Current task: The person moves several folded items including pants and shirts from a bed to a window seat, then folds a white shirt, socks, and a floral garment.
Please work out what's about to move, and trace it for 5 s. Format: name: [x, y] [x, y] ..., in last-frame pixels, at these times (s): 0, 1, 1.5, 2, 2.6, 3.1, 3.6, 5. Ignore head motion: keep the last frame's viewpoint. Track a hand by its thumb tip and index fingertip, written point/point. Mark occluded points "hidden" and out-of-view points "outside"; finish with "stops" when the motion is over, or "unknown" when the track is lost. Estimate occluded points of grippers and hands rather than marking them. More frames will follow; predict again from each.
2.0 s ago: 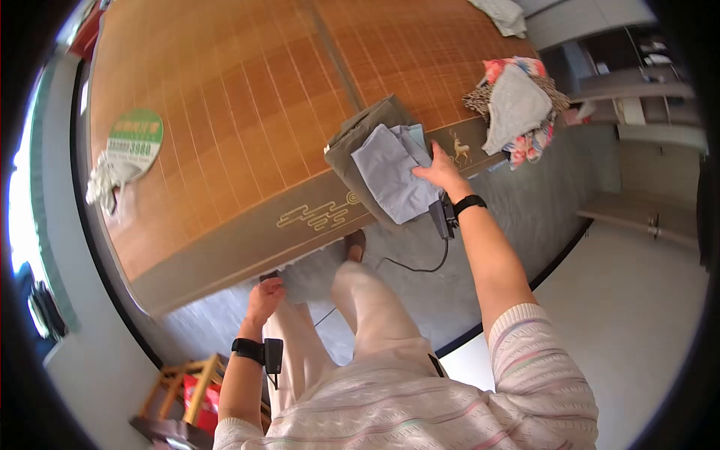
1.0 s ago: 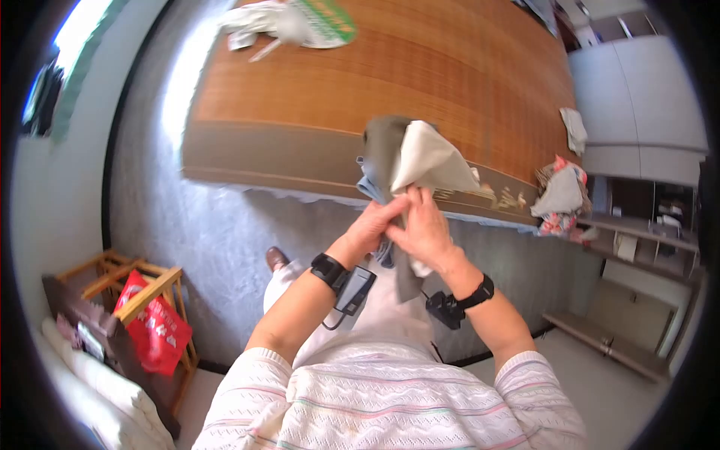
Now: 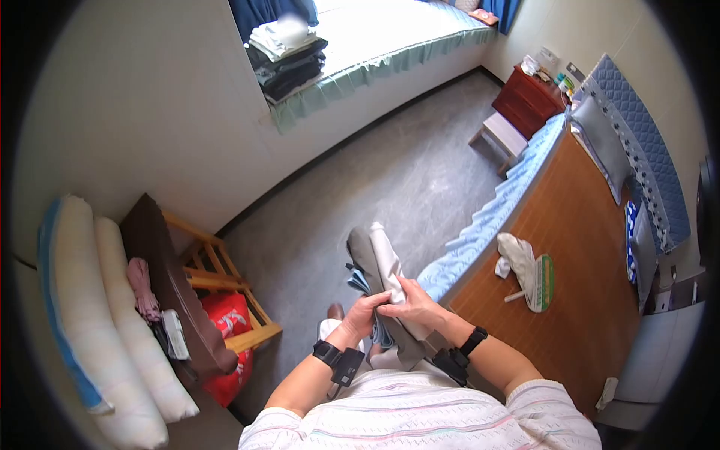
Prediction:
folded olive pants and blue shorts bundle: [382, 281] [408, 90] [390, 34] [361, 22] [340, 55] [338, 52] stops
left hand: [386, 296]/[396, 291] [413, 71]/[416, 85] [368, 22]/[373, 27] [342, 58]/[331, 56] [336, 60]/[331, 58] [347, 50]/[338, 44] [335, 32]/[325, 28] [331, 43]/[322, 42]
right hand: [382, 311]/[395, 280] [403, 80]/[403, 83] [391, 21]/[391, 21] [363, 8]/[362, 10] [346, 38]/[344, 41] [355, 40]/[358, 48] [357, 12]/[358, 15] [324, 16]/[324, 18]

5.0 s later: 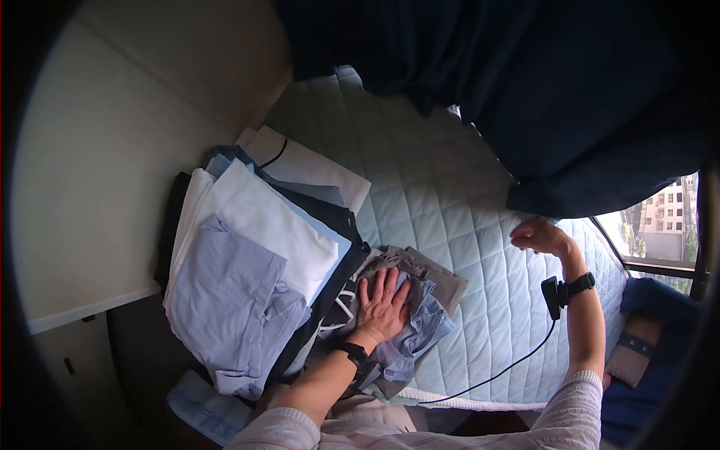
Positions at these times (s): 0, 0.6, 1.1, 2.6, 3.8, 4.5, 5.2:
dark blue curtain: [540, 96] [499, 98] [449, 78] [427, 441] stops
left hand: [406, 309]/[408, 282] [406, 308]/[408, 282] [406, 307]/[408, 282] [403, 305]/[408, 279] [378, 417]/[404, 410] [370, 402]/[394, 402] [280, 433]/[294, 440]
right hand: [513, 241]/[514, 231] [426, 112]/[438, 94] [400, 93]/[399, 99] [495, 236]/[500, 220] outside outside [193, 434]/[196, 430]

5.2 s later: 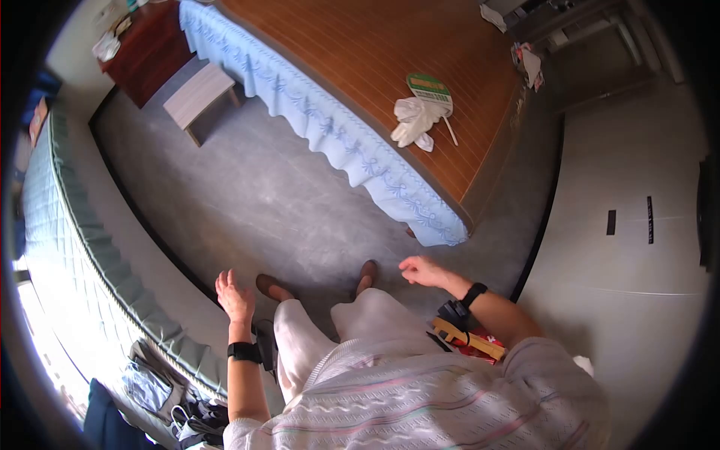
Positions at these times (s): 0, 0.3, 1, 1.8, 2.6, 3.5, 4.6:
green and white hand fan: [430, 94] [430, 94] [430, 94] [322, 107] [100, 328] [88, 306] hidden
cream socks with black logo: [409, 127] [409, 127] [409, 127] [409, 127] [409, 127] [409, 127] [437, 126]
white crew socks: [414, 110] [414, 110] [414, 110] [414, 110] [414, 110] [414, 110] [400, 105]
left hand: [244, 289]/[231, 270] [363, 234]/[359, 214] [378, 191]/[376, 177] [362, 180]/[358, 182] [132, 327]/[133, 326] [164, 263]/[146, 259] [393, 95]/[396, 94]
right hand: [403, 274]/[401, 268] [474, 265]/[471, 261] [453, 139]/[458, 135] [385, 132]/[379, 137] [198, 224]/[200, 227] [390, 159]/[389, 161] [457, 122]/[455, 120]

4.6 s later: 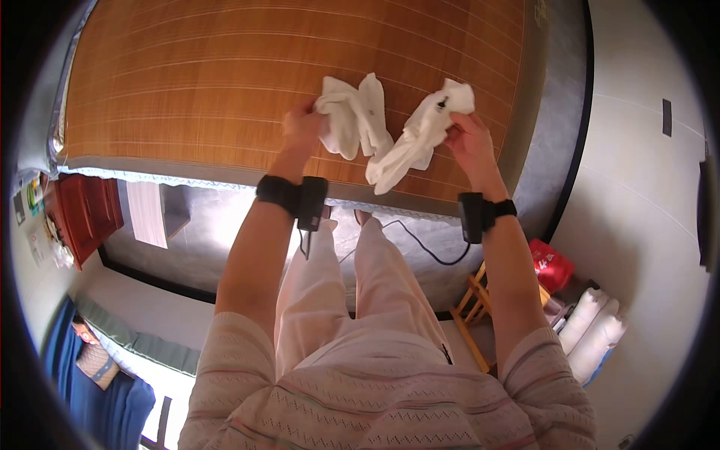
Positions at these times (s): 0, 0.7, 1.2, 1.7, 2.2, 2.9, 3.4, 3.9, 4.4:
cream socks with black logo: [420, 135] [440, 170] [408, 164] [388, 196] [340, 224] [284, 286] [282, 291] [276, 280] [316, 315]
white crew socks: [341, 116] [323, 113] stops
left hand: [320, 110]/[326, 97] [422, 183]/[420, 172] [406, 173]/[409, 162] [379, 178]/[389, 178] [339, 247]/[349, 230] [286, 314]/[280, 308] [294, 315]/[295, 308] [288, 310]/[286, 307] [293, 331]/[285, 323]
right hand: [453, 117]/[449, 107] [481, 144]/[467, 129] [430, 163]/[427, 161] [484, 164]/[491, 162] [364, 244]/[364, 230] [294, 313]/[291, 300] [295, 319]/[291, 307] [297, 310]/[287, 297] [315, 322]/[307, 315]

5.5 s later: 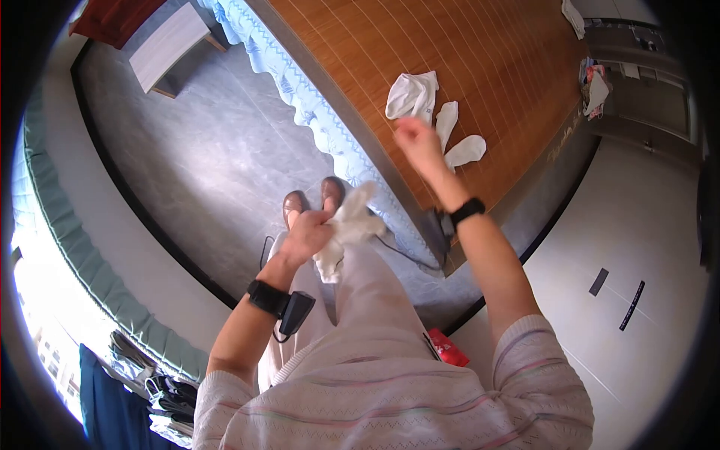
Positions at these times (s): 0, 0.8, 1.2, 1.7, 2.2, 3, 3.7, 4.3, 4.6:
cream socks with black logo: [343, 231] [339, 216] [307, 229] [257, 279] [233, 372] [297, 393] [317, 376] [353, 359] [353, 363]
white crew socks: [412, 97] [440, 123] [387, 159] [289, 281] [250, 366] [301, 386] [321, 374] [353, 363] [351, 367]
red bag with white print: [448, 349] [448, 349] [448, 349] [448, 349] [448, 349] [448, 349] [448, 349] [404, 346] [403, 355]
left hand: [329, 230]/[335, 230] [337, 194]/[342, 201] [296, 237]/[292, 210] [259, 287]/[258, 267] [251, 382]/[237, 373] [303, 403]/[290, 400] [391, 373]/[392, 379] [413, 381]/[421, 373] [402, 376]/[403, 375]
right hand: [397, 132]/[398, 123] [448, 107]/[437, 113] [401, 163]/[385, 148] [287, 292]/[263, 269] [256, 373]/[240, 360] [295, 388]/[290, 381] [313, 380]/[313, 376] [348, 367]/[343, 361] [348, 371]/[344, 365]

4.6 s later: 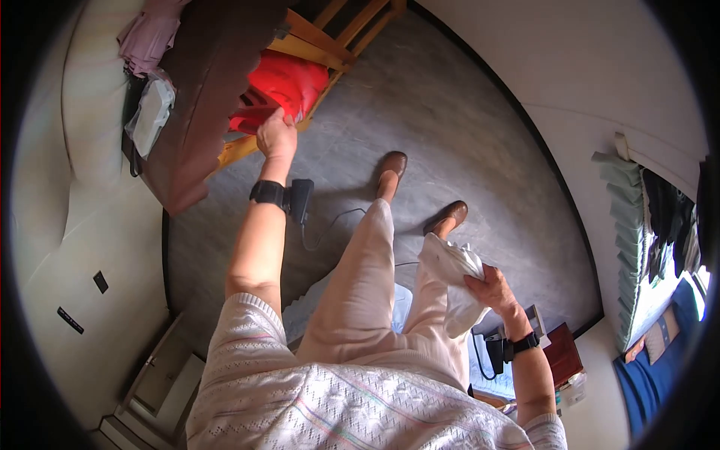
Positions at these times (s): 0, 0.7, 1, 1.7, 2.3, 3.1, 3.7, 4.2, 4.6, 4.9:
cream socks with black logo: [450, 259] [264, 158] [281, 139] [272, 136] [277, 137] hidden hidden hidden hidden hidden
white crew socks: [464, 304] [314, 211] [290, 165] [274, 142] [276, 143] hidden hidden hidden hidden hidden
pair of white ankle socks: [388, 386] [388, 386] [388, 386] [388, 386] [388, 386] [388, 386] [388, 386] [388, 386] [400, 383] [428, 391]
red bag with white print: [281, 90] [274, 109] [273, 106] [292, 141] [292, 132] [284, 86] [350, 212] hidden hidden hidden
left hand: [289, 114]/[285, 113] [313, 162]/[296, 146] [320, 172]/[294, 150] [315, 161]/[302, 147] [319, 167]/[311, 142] [276, 115]/[255, 89] [468, 204]/[490, 197] [457, 302]/[466, 299] [438, 352]/[442, 349] [435, 393]/[436, 385]
right hand: [467, 279]/[468, 275] [291, 182]/[286, 169] [281, 135]/[282, 124] [253, 80]/[251, 78] [271, 96]/[269, 98] [447, 261]/[442, 244] [428, 370]/[430, 358] [385, 383]/[380, 382] [394, 383]/[395, 382] [417, 397]/[422, 397]

